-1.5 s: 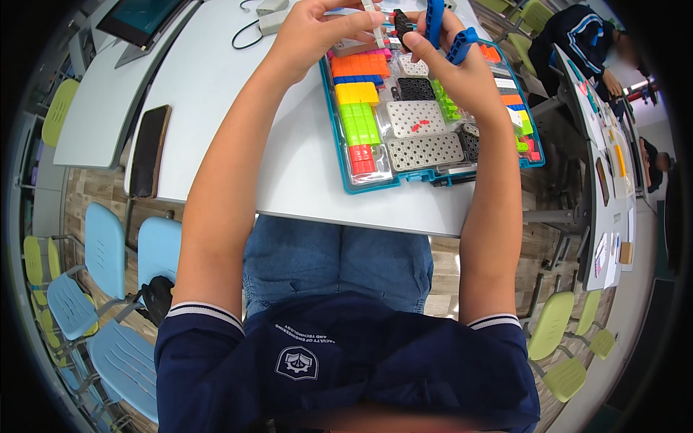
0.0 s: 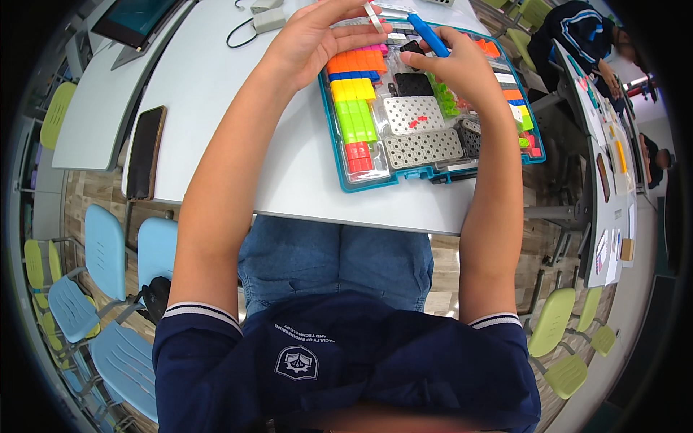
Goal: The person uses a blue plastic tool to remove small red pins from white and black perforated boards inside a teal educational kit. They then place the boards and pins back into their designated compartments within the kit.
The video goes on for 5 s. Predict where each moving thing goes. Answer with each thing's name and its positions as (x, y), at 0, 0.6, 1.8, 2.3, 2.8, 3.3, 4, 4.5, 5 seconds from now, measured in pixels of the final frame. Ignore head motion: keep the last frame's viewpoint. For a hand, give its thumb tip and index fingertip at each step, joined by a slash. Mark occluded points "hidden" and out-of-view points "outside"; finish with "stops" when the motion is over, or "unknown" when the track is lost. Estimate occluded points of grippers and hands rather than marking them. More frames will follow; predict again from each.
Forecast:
blue and grey plastic pliers: (431, 38) (486, 32) (468, 39) (467, 45) (488, 44) (436, 53) (431, 53) (465, 44) (475, 43)
white perforated board: (374, 18) (405, 40) (407, 42) (409, 44) (367, 11) (364, 9) (377, 22) (411, 77) (412, 82)
small black perforated board: (413, 51) (406, 68) stops
small red pin: hidden hidden hidden hidden (445, 53) (408, 98) (413, 101) hidden hidden
left hand: outside (409, 44)/(406, 29) (418, 60)/(402, 32) (418, 62)/(403, 36) (376, 12)/(371, 4) outside (357, 1)/outside (418, 67)/(426, 81) (417, 68)/(433, 86)
right hand: (399, 55)/(427, 44) (544, 11)/outside (526, 13)/(486, 23) (535, 25)/(490, 34) (544, 29)/(507, 34) (453, 3)/(436, 29) (425, 6)/(409, 32) outside/(465, 12) (506, 0)/(473, 8)

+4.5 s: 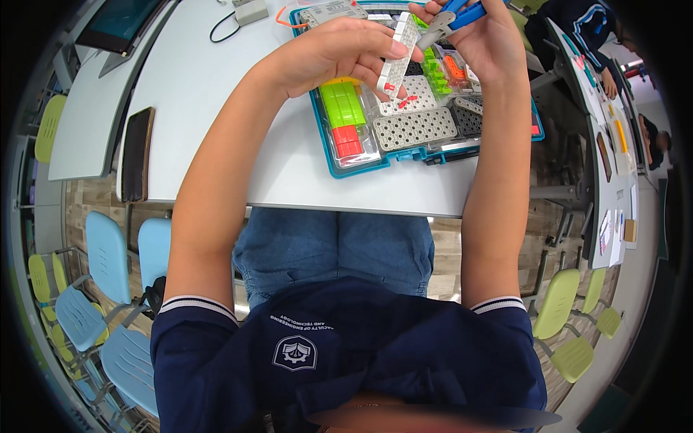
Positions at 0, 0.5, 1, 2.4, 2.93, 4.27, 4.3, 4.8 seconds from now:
white perforated board: (397, 56) (398, 61) (404, 77) (394, 25) (387, 26) (388, 39) (388, 38) (384, 29)
small red pin: (389, 87) (385, 87) (407, 80) hidden (404, 33) hidden hidden hidden
left hand: (403, 45)/(414, 60) (401, 46)/(421, 65) (412, 46)/(410, 81) (383, 13)/(380, 5) (378, 15)/outside (407, 70)/(396, 46) stops
right hand: outside outside outside outside outside/(478, 3) outside/(452, 1) outside/(452, 1) outside

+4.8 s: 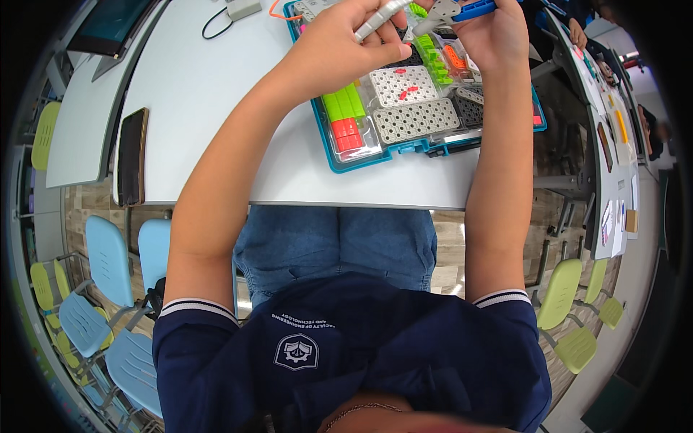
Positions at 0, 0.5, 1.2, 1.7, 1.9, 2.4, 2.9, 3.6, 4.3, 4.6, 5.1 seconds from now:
blue and grey plastic pliers: (457, 11) (462, 12) (413, 50) (399, 63) (399, 65) (390, 56) (398, 37) (436, 31) (450, 28) (442, 36) (410, 47)
white perforated board: (381, 18) (398, 58) (316, 10) (322, 10) (326, 12) (330, 21) (336, 26) (386, 60) (390, 61) (376, 53) (348, 41)
left hand: (405, 55)/(395, 31) (394, 77)/(393, 47) outside outside outside outside outside (387, 41)/(379, 43) (382, 42)/(383, 45) (367, 34)/(368, 39) (337, 28)/(343, 33)
right hand: outside outside (413, 80)/(399, 51) (402, 96)/(389, 49) (406, 88)/(396, 58) (412, 70)/(411, 66) (417, 65)/(421, 57) (408, 44)/(411, 30) (417, 39)/(424, 24) (434, 74)/(444, 55) (417, 84)/(412, 59)

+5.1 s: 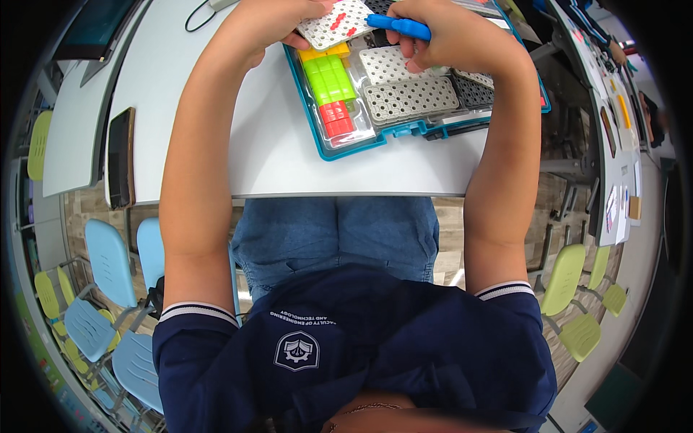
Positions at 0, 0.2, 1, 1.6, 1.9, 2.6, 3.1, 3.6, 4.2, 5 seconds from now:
blue and grey plastic pliers: (403, 26) (404, 28) (442, 2) (433, 8) (428, 12) (415, 13) (401, 4) outside outside outside
white perforated board: (337, 23) (339, 25) (370, 39) (402, 47) (400, 55) (398, 64) stops
small black perforated board: (375, 9) (375, 9) (375, 9) (375, 9) (375, 9) (375, 9) (374, 10) outside (382, 13) (379, 22)
left hand: (324, 10)/(332, 15) (324, 11)/(331, 16) (357, 21)/(362, 26) (369, 37)/(370, 33) (370, 40)/(371, 30) (359, 27)/(361, 15) (345, 5)/outside outside (378, 13)/(380, 9) (381, 12)/(378, 10)
right hand: (413, 64)/(406, 39) (411, 62)/(406, 41) (406, 12)/outside (414, 30)/(421, 17) (421, 38)/(431, 32) (413, 40)/(416, 23) (383, 26)/outside (362, 5)/outside unknown

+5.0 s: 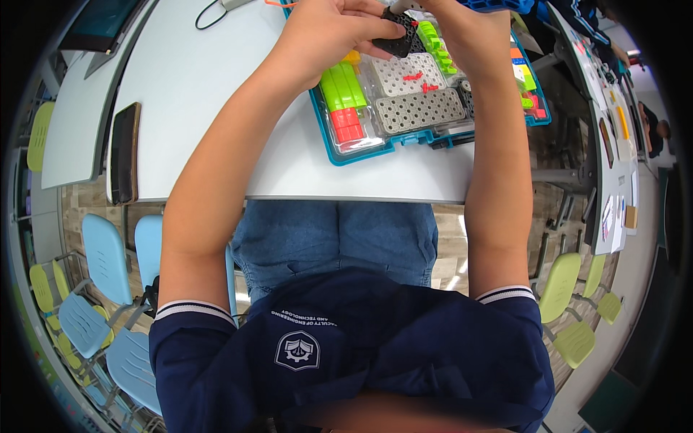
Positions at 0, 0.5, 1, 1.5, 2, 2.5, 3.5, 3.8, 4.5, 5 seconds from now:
blue and grey plastic pliers: (476, 4) outside (501, 10) (435, 51) (515, 13) (500, 31) (537, 26) (496, 16) (448, 6) (465, 5)
small black perforated board: (396, 34) (389, 18) (398, 11) (398, 21) (397, 31) (402, 36) (367, 12) outside (357, 19) (382, 79)
small red pin: (415, 24) hidden hidden hidden hidden hidden (452, 13) (429, 36) (407, 49) (408, 51)
small red pin: hidden hidden hidden hidden hidden hidden (393, 16) outside (367, 14) (382, 90)
left hand: (393, 22)/(389, 19) (402, 23)/(394, 15) (406, 28)/(398, 16) (394, 33)/(394, 25) (409, 38)/(399, 22) (406, 31)/(408, 27) (383, 12)/(374, 5) outside outside/(388, 11) (407, 57)/(393, 62)
right hand: outside outside/(467, 6) outside/(480, 16) (347, 43)/(393, 41) outside/(468, 8) outside/(429, 20) unknown

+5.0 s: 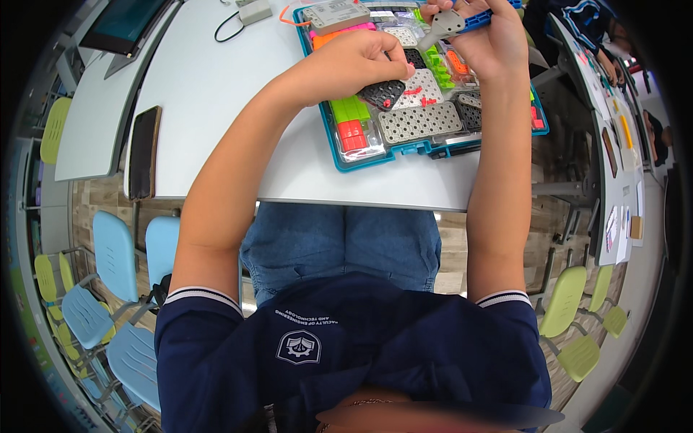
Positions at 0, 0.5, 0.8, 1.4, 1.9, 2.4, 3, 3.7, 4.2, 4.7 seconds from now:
blue and grey plastic pliers: (461, 22) (457, 24) (448, 26) (449, 36) (473, 21) (452, 21) (447, 22) (466, 29) (533, 41) (488, 27)
small black perforated board: (382, 93) (374, 89) (387, 87) (387, 100) (369, 38) (376, 33) (381, 38) (393, 48) (350, 16) (371, 26)
small red pin: (410, 67) hidden hidden hidden (395, 89) stops
small red pin: (387, 104) (383, 97) (391, 97) (385, 112) (381, 43) (391, 27) hidden hidden (471, 34) (432, 43)
left hand: (409, 73)/(397, 78) (411, 76)/(389, 83) (416, 66)/(401, 67) (418, 80)/(389, 80) (376, 15)/(377, 27) (368, 20)/(367, 10) (376, 25)/(383, 21) (399, 55)/(401, 41) (354, 21)/(354, 9) (381, 33)/(385, 17)
right hand: outside outside outside outside outside outside outside outside/(474, 20) unknown

